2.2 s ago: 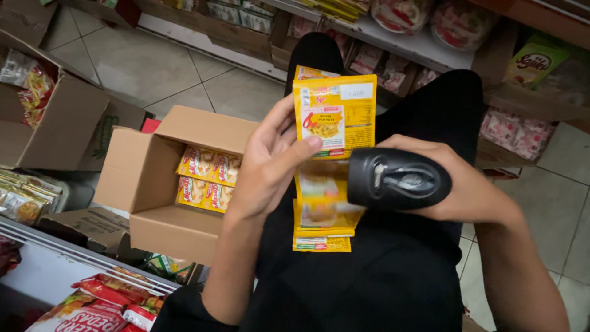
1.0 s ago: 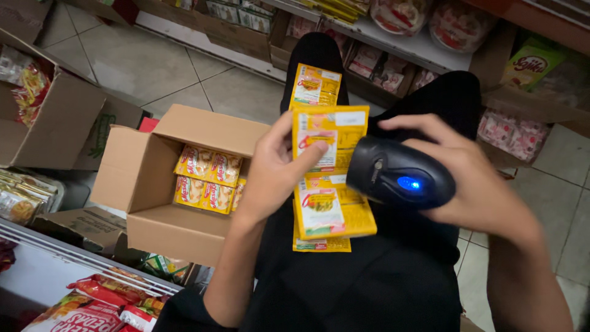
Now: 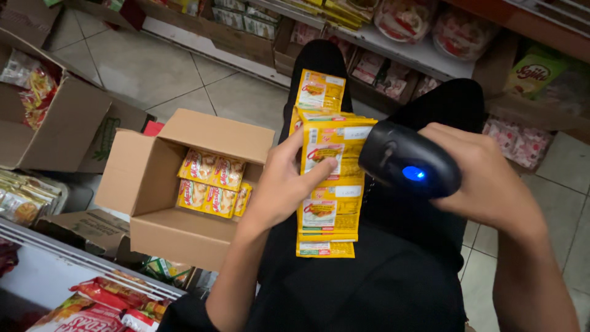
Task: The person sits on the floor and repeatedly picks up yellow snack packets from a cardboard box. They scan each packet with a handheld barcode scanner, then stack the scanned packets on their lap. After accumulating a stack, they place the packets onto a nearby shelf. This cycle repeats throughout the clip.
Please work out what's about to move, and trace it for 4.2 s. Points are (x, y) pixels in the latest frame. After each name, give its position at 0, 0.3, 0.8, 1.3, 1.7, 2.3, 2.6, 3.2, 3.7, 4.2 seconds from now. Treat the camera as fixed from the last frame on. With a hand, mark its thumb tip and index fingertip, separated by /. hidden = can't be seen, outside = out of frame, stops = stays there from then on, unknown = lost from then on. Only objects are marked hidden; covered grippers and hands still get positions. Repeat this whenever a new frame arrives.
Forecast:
black handheld barcode scanner: (409, 161) (396, 174) (395, 175) (393, 155) (388, 175) (387, 144) (396, 140) (395, 173) (386, 179) (392, 162)
left hand: (333, 163)/(334, 132) (335, 155)/(337, 132) (332, 160)/(324, 104) (326, 154)/(329, 129) (331, 151)/(328, 128) (327, 164)/(320, 119) (327, 154)/(328, 134) (325, 154)/(326, 128) (317, 163)/(307, 102) (326, 153)/(328, 129)
right hand: (422, 187)/(412, 150) (408, 197)/(404, 149) (379, 211)/(365, 164) (400, 178)/(392, 146) (401, 199)/(397, 158) (371, 182)/(367, 154) (386, 170)/(385, 141) (406, 197)/(394, 149) (377, 212)/(364, 174) (407, 184)/(391, 145)

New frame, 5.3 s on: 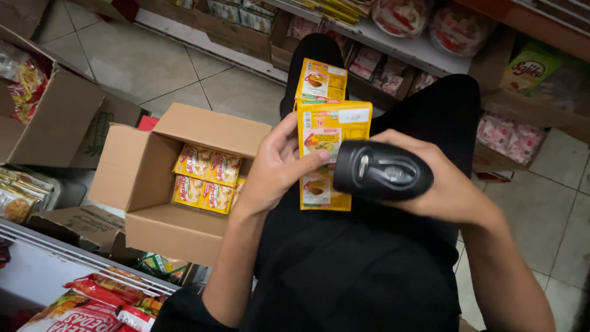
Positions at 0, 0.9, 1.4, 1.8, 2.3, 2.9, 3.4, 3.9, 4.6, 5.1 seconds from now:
black handheld barcode scanner: (383, 172) (399, 166) (380, 186) (380, 165) (383, 153) (379, 182) (420, 137) (400, 123) (504, 56) outside
strip of yellow Masako sachets: (330, 136) (328, 142) (329, 135) (327, 128) (326, 139) (336, 133) (333, 153) (340, 156) (411, 64) (426, 51)
left hand: (327, 157)/(325, 110) (330, 163)/(333, 130) (328, 157)/(330, 127) (323, 139)/(326, 108) (327, 163)/(332, 152) (326, 160)/(330, 139) (326, 157)/(327, 134) (329, 158)/(332, 127) (372, 65)/(383, 61) (366, 72)/(386, 84)
right hand: (372, 200)/(363, 160) (419, 198)/(402, 150) (390, 207)/(381, 158) (368, 194)/(361, 144) (376, 181)/(373, 153) (401, 207)/(379, 161) (391, 166)/(394, 141) (387, 128)/(373, 123) (511, 35)/(488, 32) outside

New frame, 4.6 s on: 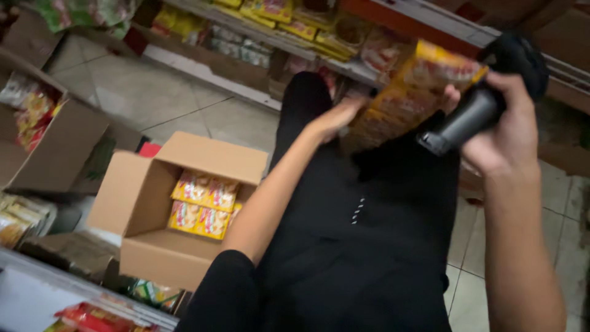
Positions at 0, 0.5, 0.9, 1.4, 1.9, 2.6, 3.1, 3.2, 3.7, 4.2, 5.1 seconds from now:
black handheld barcode scanner: (489, 92) (540, 46) (507, 91) (423, 48) (186, 192) (195, 216) stops
strip of yellow Masako sachets: (406, 97) (419, 87) (395, 93) (371, 75) (358, 85) (351, 96) (404, 88) (408, 96) (423, 94) (429, 91) (422, 94)
left hand: (369, 96)/(378, 94) (365, 100)/(380, 114) (388, 84)/(412, 15) (360, 77)/(354, 53) (334, 79)/(333, 60) (330, 84)/(311, 60) (402, 63)/(396, 22) (415, 61)/(405, 13) (400, 216)/(407, 189) (381, 240)/(383, 212) (409, 216)/(408, 174)
right hand: (493, 77)/(474, 75) outside/(560, 3) (507, 76)/(497, 82) (415, 74)/(416, 69) (222, 190)/(213, 177) (225, 168)/(210, 153) (415, 85)/(426, 68) (428, 80)/(440, 69) (464, 61)/(472, 54) (473, 54)/(485, 49) (464, 60)/(474, 54)

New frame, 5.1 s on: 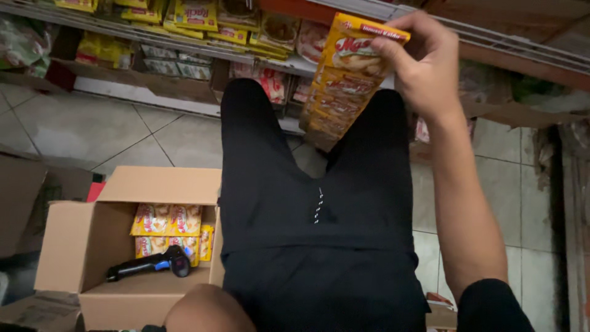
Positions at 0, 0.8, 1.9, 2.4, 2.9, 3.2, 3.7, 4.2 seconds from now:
strip of yellow Masako sachets: (350, 81) (373, 40) (377, 65) (365, 36) (386, 97) (391, 91) outside hidden
left hand: (362, 195)/(347, 153) (365, 40)/(355, 7) (367, 70)/(355, 47) (356, 55)/(341, 37) (379, 98)/(355, 35) (376, 79)/(350, 38) outside unknown
right hand: (376, 42)/(384, 36) (386, 36)/(401, 7) (408, 52)/(435, 28) (375, 112)/(360, 115) (383, 89)/(376, 65) (383, 79)/(391, 50) outside unknown

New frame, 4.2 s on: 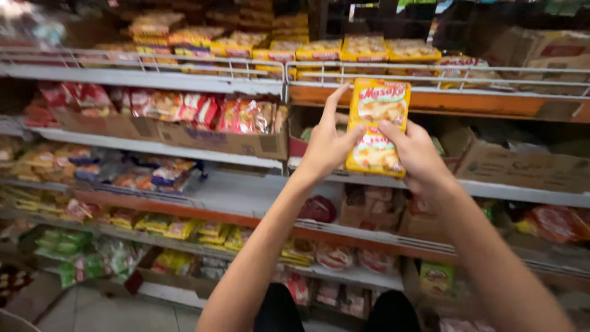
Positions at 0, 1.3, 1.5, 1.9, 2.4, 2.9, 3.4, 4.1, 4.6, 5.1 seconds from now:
strip of yellow Masako sachets: (378, 127) (400, 37) (402, 45) (402, 45) (402, 45) hidden hidden hidden hidden hidden
left hand: (363, 128)/(345, 87) (342, 47)/(330, 40) (330, 51)/(321, 46) (324, 58)/(315, 53) (320, 52)/(312, 41) (266, 277)/(249, 258) outside outside outside outside
right hand: (382, 123)/(374, 118) (367, 93)/(372, 63) (370, 95)/(375, 63) (369, 100)/(374, 69) (365, 108)/(370, 75) (280, 288)/(281, 251) outside outside outside outside

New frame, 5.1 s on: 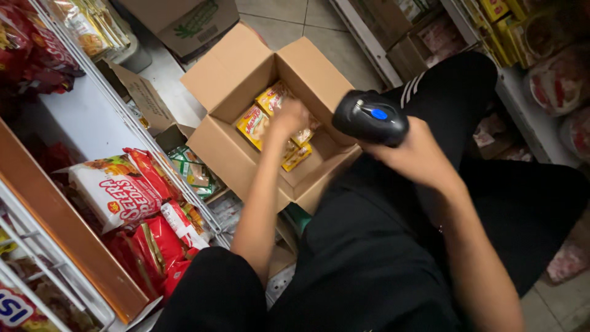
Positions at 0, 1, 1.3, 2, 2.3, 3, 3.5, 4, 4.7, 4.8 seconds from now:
black handheld barcode scanner: (371, 119) (456, 156) (455, 171) (525, 142) (452, 168) outside outside outside (560, 254) (534, 267)
strip of yellow Masako sachets: (286, 111) (321, 88) (383, 102) (364, 152) (346, 129) (445, 168) outside (460, 225) (476, 233) (457, 229)
left hand: (317, 109)/(305, 101) (302, 84)/(312, 59) (357, 58)/(376, 58) (350, 144)/(364, 116) (345, 129)/(350, 115) (347, 159)/(370, 128) (449, 149)/(469, 121) (381, 197)/(408, 165) (454, 230)/(478, 217) (457, 221)/(453, 211)
right hand: (363, 145)/(364, 128) (421, 179)/(417, 162) (404, 196)/(397, 149) (435, 126)/(400, 90) (404, 187)/(373, 159) (547, 199)/(503, 154) outside (558, 254)/(545, 215) (477, 256)/(471, 227) (459, 269)/(460, 247)

